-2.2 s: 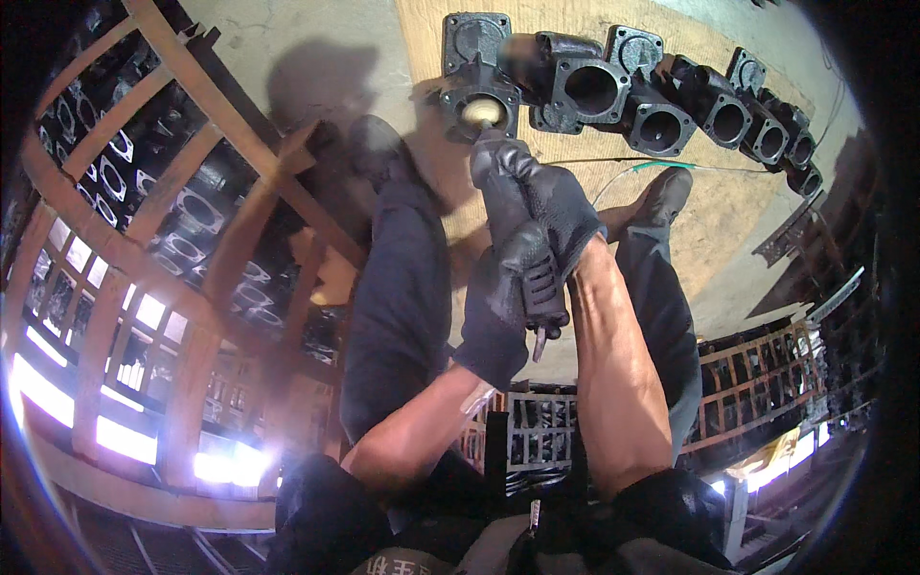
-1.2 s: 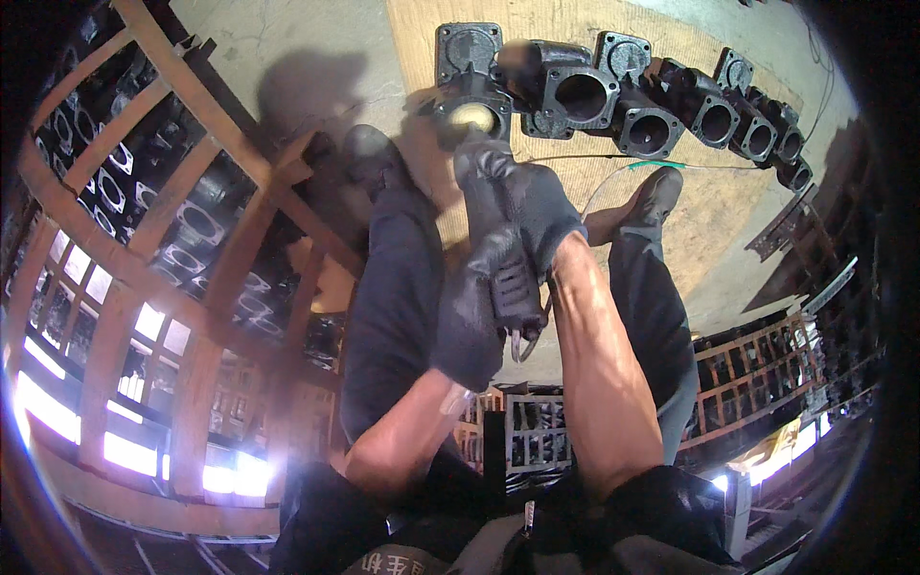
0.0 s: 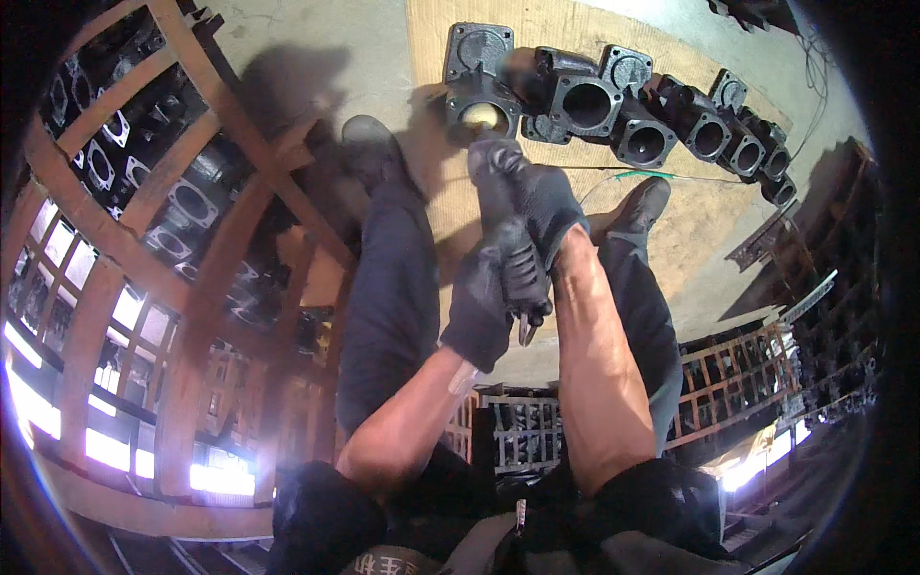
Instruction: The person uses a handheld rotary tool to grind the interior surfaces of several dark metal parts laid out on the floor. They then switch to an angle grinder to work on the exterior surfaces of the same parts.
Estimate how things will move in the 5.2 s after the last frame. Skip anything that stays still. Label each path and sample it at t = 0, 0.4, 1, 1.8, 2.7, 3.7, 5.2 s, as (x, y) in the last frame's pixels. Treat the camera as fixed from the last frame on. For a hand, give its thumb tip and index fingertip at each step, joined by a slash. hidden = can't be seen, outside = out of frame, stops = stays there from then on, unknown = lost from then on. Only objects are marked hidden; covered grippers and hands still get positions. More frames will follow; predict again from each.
straight rotary grinder with small wire brush: (503, 216) (498, 220) (499, 225) (721, 347) (533, 247) (506, 211) (502, 216)
left hand: (506, 235)/(513, 257) (505, 242)/(511, 262) (505, 247)/(517, 262) (703, 409)/(690, 377) (559, 292)/(556, 300) (510, 237)/(534, 260) (520, 240)/(525, 265)
right hand: (503, 158)/(503, 182) (493, 171)/(504, 191) (502, 176)/(501, 194) (751, 341)/(710, 323) (543, 197)/(512, 212) (511, 161)/(493, 179) (499, 171)/(496, 189)

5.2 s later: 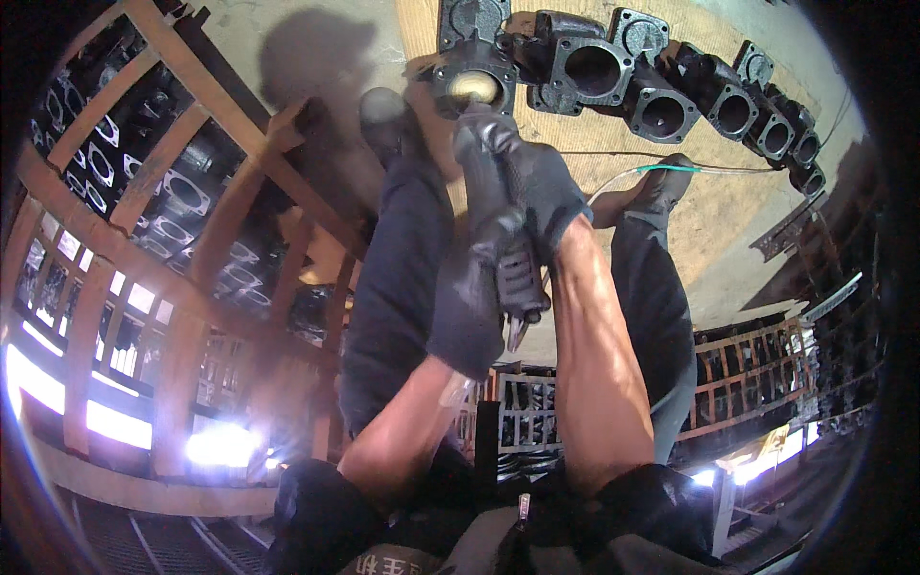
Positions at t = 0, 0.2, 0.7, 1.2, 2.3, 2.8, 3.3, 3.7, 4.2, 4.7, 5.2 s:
straight rotary grinder with small wire brush: (492, 194) (486, 198) (505, 227) (529, 253) (570, 286) (610, 297) (628, 327) (708, 405) (798, 488) hidden (842, 306)
left hand: (506, 221)/(512, 249) (509, 221)/(508, 250) (531, 262)/(529, 294) (560, 300)/(558, 302) (610, 337)/(606, 344) (645, 348)/(643, 357) (604, 391)/(600, 390) (682, 448)/(674, 463) (743, 482)/(737, 474) (822, 460)/(821, 446) (843, 372)/(841, 358)
right hand: (489, 145)/(491, 165) (487, 141)/(490, 169) (507, 169)/(495, 192) (544, 215)/(521, 208) (613, 259)/(584, 247) (639, 272)/(611, 259) (643, 317)/(625, 289) (657, 334)/(660, 315) (737, 466)/(727, 446) (787, 410)/(781, 397) (833, 359)/(826, 342)

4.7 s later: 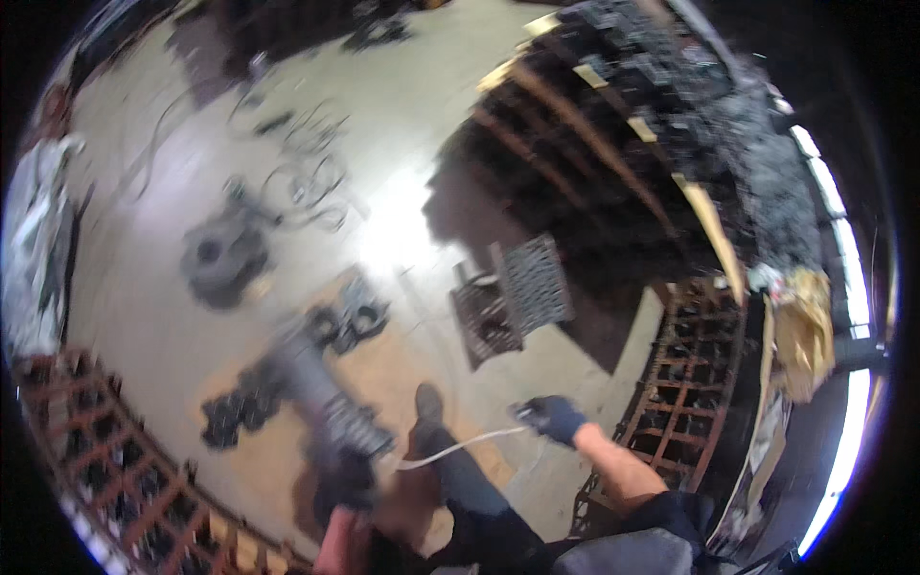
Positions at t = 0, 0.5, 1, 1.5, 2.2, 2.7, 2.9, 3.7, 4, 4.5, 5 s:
straight rotary grinder with small wire brush: (316, 391) (461, 307) (448, 247) (441, 224) (443, 231) (444, 236) stops
angle grinder with red wire cup brush: (253, 206) (253, 206) (253, 206) (253, 206) (259, 201) (303, 231) (332, 249) (386, 292) (395, 288) (400, 292) (406, 290)
left hand: (336, 420)/(357, 415) (483, 326)/(475, 327) (377, 279)/(365, 272) (250, 258)/(226, 252) (244, 248)/(225, 246) (243, 245)/(222, 246) (265, 245)/(248, 245) (421, 290)/(428, 282) (438, 291)/(436, 285) (453, 301)/(447, 289) (461, 303)/(450, 288)
right hand: (518, 416)/(523, 415) (506, 328)/(491, 337) (448, 250)/(452, 247) (440, 220)/(449, 214) (275, 214)/(280, 201) (320, 234)/(326, 234) (353, 251)/(356, 249) (408, 260)/(397, 265) (413, 268)/(409, 267) (410, 281)/(410, 274) (417, 286)/(420, 273)

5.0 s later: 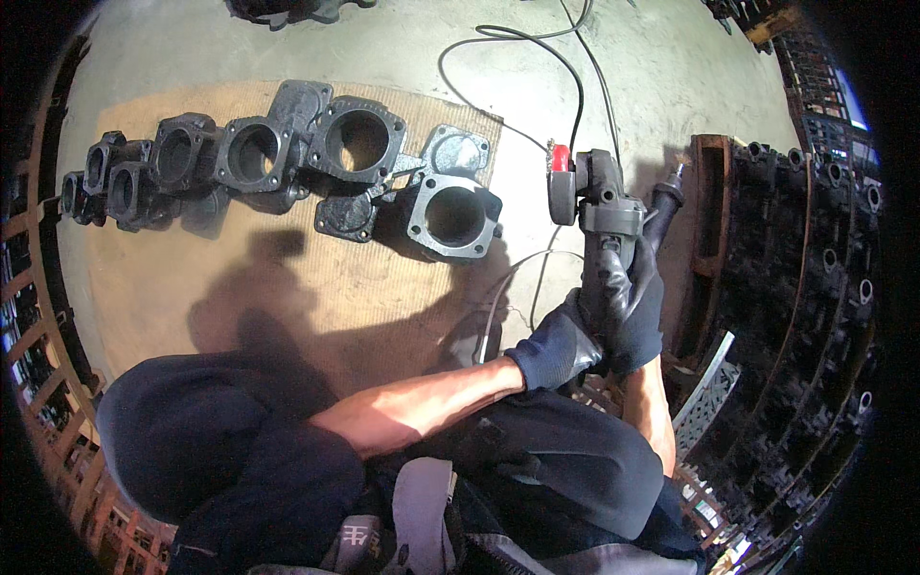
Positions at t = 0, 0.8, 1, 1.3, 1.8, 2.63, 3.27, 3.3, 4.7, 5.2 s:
angle grinder with red wire cup brush: (608, 244) (593, 268) (585, 276) (565, 269) (570, 259) (522, 231) (508, 243) (516, 252) (537, 292) (530, 296)
left hand: (608, 345)/(612, 303) (611, 371)/(615, 359) (604, 364)/(610, 338) (602, 347)/(607, 321) (603, 346)/(609, 319) (579, 321)/(581, 292) (563, 319)/(568, 293) (568, 320)/(573, 298) (589, 358)/(595, 331) (582, 363)/(589, 338)
right hand: (605, 255)/(617, 235) (577, 296)/(585, 266) (568, 305)/(587, 266) (560, 304)/(575, 259) (562, 290)/(580, 250) (518, 270)/(535, 225) (504, 282)/(523, 238) (508, 291)/(529, 245) (539, 330)/(553, 280) (524, 335)/(546, 286)

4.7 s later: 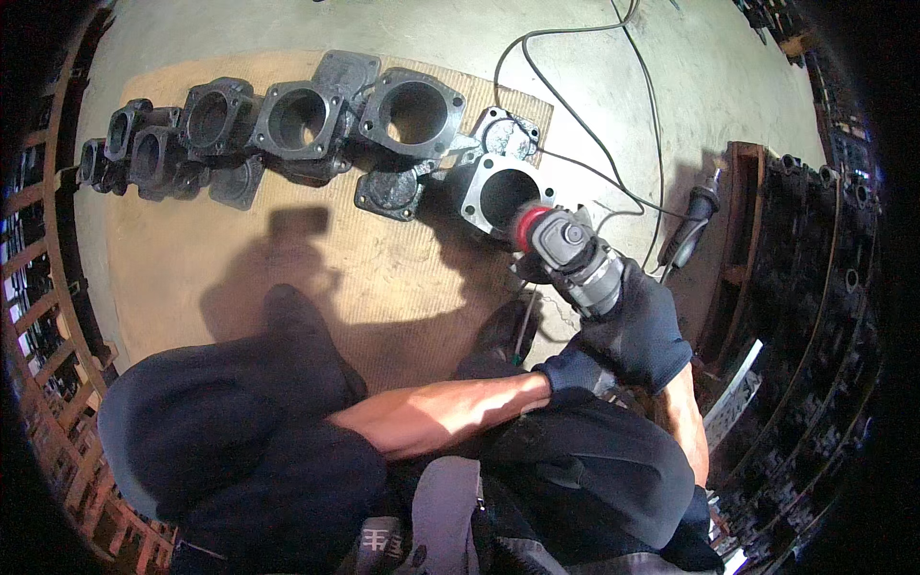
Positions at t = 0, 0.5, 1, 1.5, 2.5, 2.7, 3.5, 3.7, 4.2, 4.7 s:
angle grinder with red wire cup brush: (592, 285) (583, 290) (591, 296) (596, 301) (601, 301) (617, 291) (604, 273) (610, 300) (603, 294) (585, 265)
left hand: (627, 356)/(635, 330) (620, 361)/(628, 336) (627, 364)/(634, 340) (632, 367)/(639, 345) (631, 375)/(637, 356) (635, 369)/(640, 351) (637, 364)/(643, 346) (620, 380)/(626, 363) (621, 377)/(629, 349) (622, 354)/(630, 330)
right hand: (588, 324)/(604, 274) (574, 328)/(597, 280) (584, 331)/(602, 283) (585, 337)/(605, 287) (589, 337)/(611, 288) (603, 323)/(618, 282) (605, 312)/(621, 268) (595, 331)/(609, 281) (596, 329)/(607, 280) (587, 303)/(605, 258)

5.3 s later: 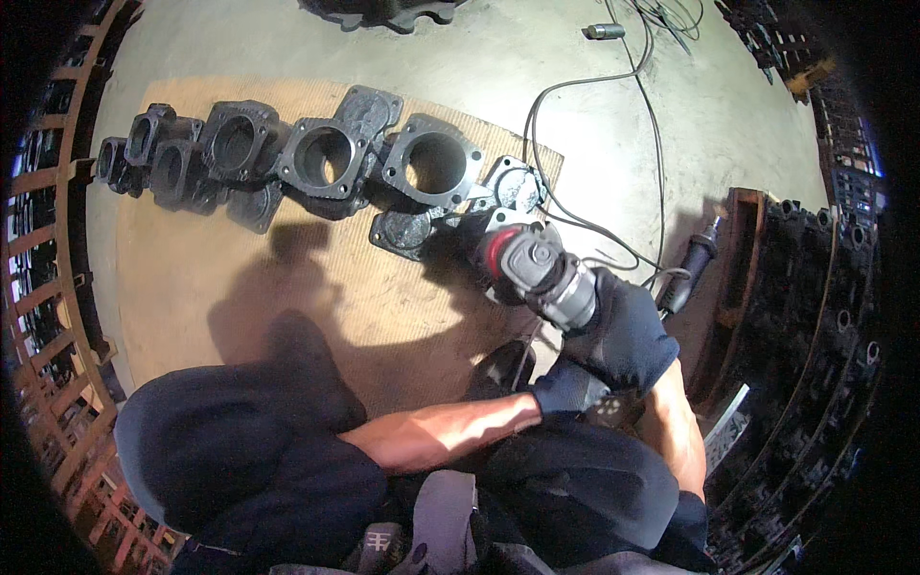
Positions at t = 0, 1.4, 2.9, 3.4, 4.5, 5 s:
angle grinder with red wire cup brush: (569, 299) (535, 179) (511, 219) (517, 233) (552, 242) (558, 246)
left hand: (616, 365)/(618, 340) (572, 237)/(589, 222) (576, 292)/(586, 279) (596, 316)/(601, 294) (598, 308)/(611, 293) (605, 315)/(617, 301)
right hand: (569, 334)/(582, 289) (522, 211)/(536, 166) (479, 259)/(501, 210) (506, 273)/(525, 223) (542, 285)/(549, 230) (549, 285)/(557, 236)

